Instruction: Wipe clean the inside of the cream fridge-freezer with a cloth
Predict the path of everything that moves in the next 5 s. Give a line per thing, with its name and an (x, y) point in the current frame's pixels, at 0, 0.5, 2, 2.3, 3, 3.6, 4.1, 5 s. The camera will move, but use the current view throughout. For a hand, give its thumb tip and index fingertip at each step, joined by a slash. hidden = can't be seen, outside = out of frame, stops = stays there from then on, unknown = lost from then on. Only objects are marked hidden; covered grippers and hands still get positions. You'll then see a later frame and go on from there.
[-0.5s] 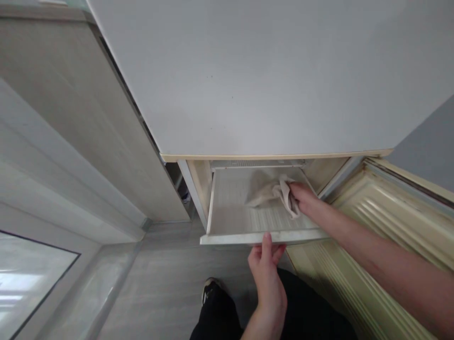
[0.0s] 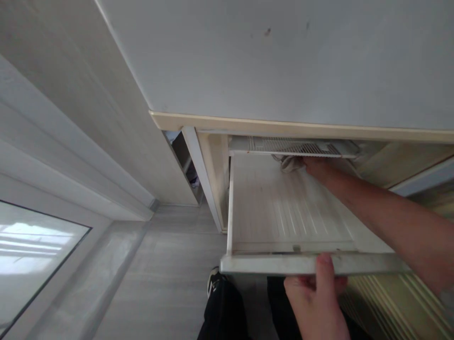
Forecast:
light beige cleaning cloth: hidden (242, 166) (290, 168) (244, 166) (247, 162) (259, 240) (264, 204) (270, 161)
left hand: (314, 258)/(317, 256) (316, 263)/(316, 266) (317, 257)/(319, 262) (315, 255)/(317, 263) (314, 254)/(318, 262) (315, 253)/(320, 260) (318, 251)/(325, 264) (319, 251)/(326, 261)

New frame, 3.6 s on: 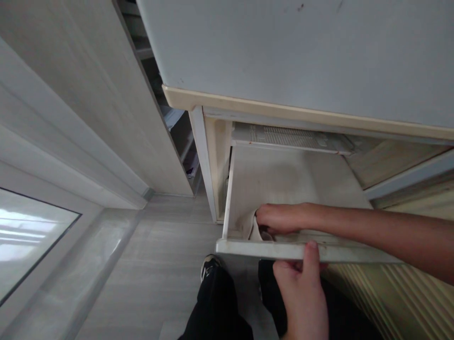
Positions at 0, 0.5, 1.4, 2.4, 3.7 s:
light beige cleaning cloth: (255, 228) (261, 195) (269, 155) (280, 158) (311, 190)

